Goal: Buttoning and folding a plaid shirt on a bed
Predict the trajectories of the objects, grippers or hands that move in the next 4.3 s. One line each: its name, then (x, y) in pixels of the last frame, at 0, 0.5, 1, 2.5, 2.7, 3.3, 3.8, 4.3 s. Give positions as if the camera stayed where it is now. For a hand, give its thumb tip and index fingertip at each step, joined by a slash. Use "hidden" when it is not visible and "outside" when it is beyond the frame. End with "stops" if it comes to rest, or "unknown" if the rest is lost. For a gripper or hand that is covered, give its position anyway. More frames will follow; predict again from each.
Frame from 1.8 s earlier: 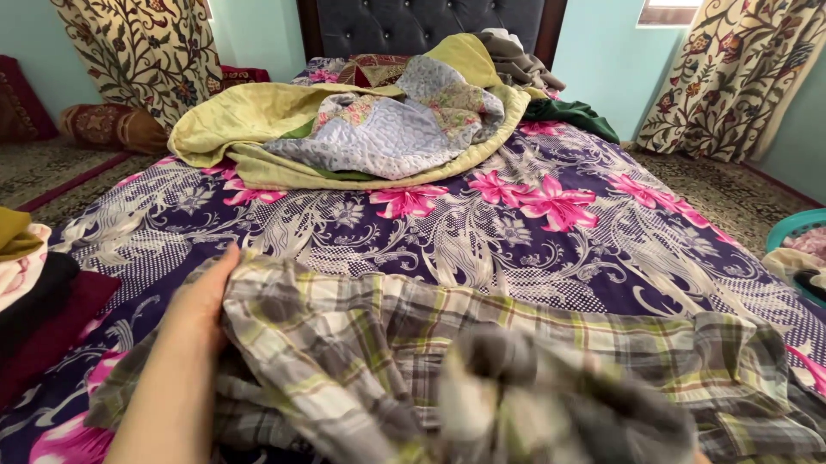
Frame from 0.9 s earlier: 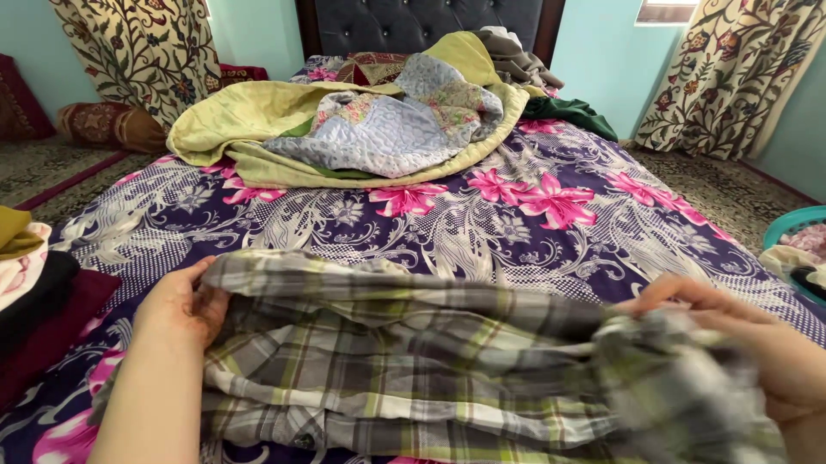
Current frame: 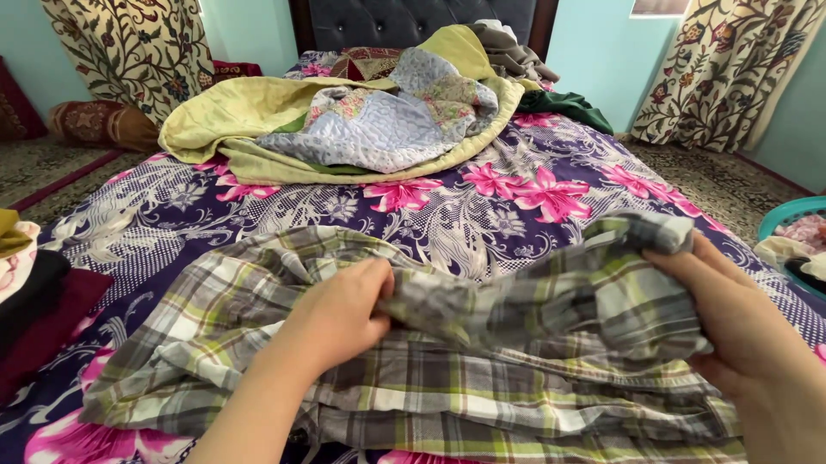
left hand: (391, 334)/(380, 299) (379, 385)/(370, 373) (441, 348)/(434, 294) (335, 252)/(314, 251) (312, 236)/(276, 249) (245, 253)/(232, 274) (231, 227)/(194, 254) (235, 269)/(240, 286)
right hand: (638, 257)/(635, 239) (627, 295)/(623, 260) (571, 324)/(616, 291) (470, 315)/(479, 306) (478, 307)/(488, 315) (490, 301)/(519, 323) (475, 311)/(485, 305) (398, 365)/(394, 364)

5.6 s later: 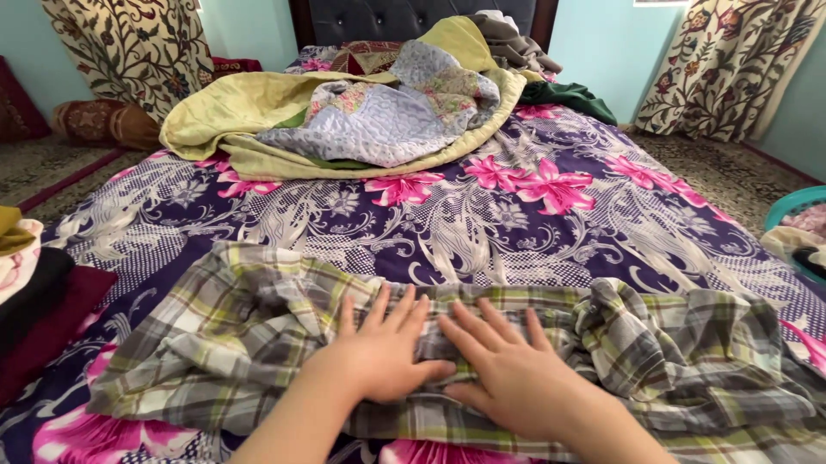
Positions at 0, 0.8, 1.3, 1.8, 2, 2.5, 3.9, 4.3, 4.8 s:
grey and green plaid shirt: (432, 354) (441, 366) (361, 348) (367, 357) (360, 353) (369, 358) (503, 349) (423, 346) (363, 346)
left hand: (444, 342)/(415, 286) (495, 324)/(484, 297) (478, 280)/(476, 300) (426, 250)/(401, 279) (480, 318)/(416, 290) (389, 306)/(373, 328) (524, 372)/(554, 291) (398, 229)/(409, 276) (326, 269)/(316, 300)
right hand: (444, 376)/(444, 311) (697, 322)/(717, 313) (484, 350)/(466, 313) (493, 415)/(467, 302) (494, 413)/(477, 292) (493, 419)/(481, 284) (667, 273)/(629, 206) (485, 371)/(431, 324) (396, 440)/(381, 319)

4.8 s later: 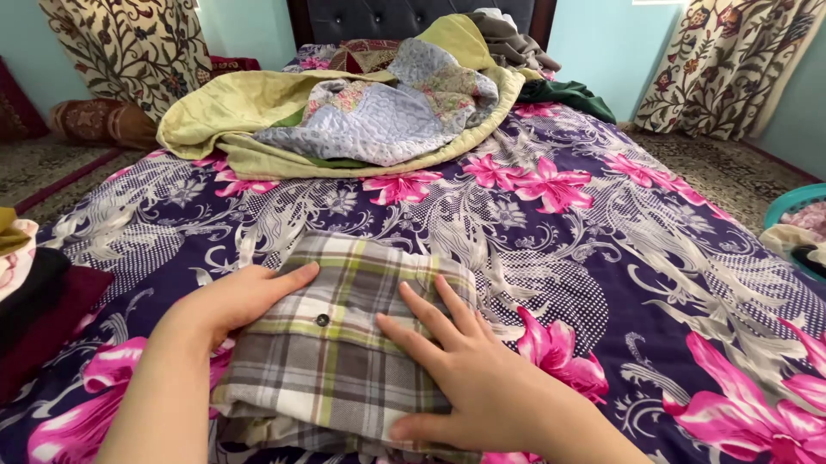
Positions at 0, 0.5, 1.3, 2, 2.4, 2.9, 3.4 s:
grey and green plaid shirt: (355, 342) (342, 348) (312, 242) (130, 217) (128, 215) (120, 213) (120, 213)
left hand: (319, 265)/(309, 297) (310, 285)/(274, 309) (258, 218)/(266, 220) (61, 187)/(110, 213) (146, 215)/(109, 232) (126, 249)/(59, 269) (271, 307)/(222, 303)
right hand: (388, 435)/(374, 315) (407, 440)/(370, 362) (442, 367)/(452, 284) (451, 397)/(442, 328) (447, 402)/(440, 329) (438, 399)/(437, 324) (396, 324)/(411, 296)

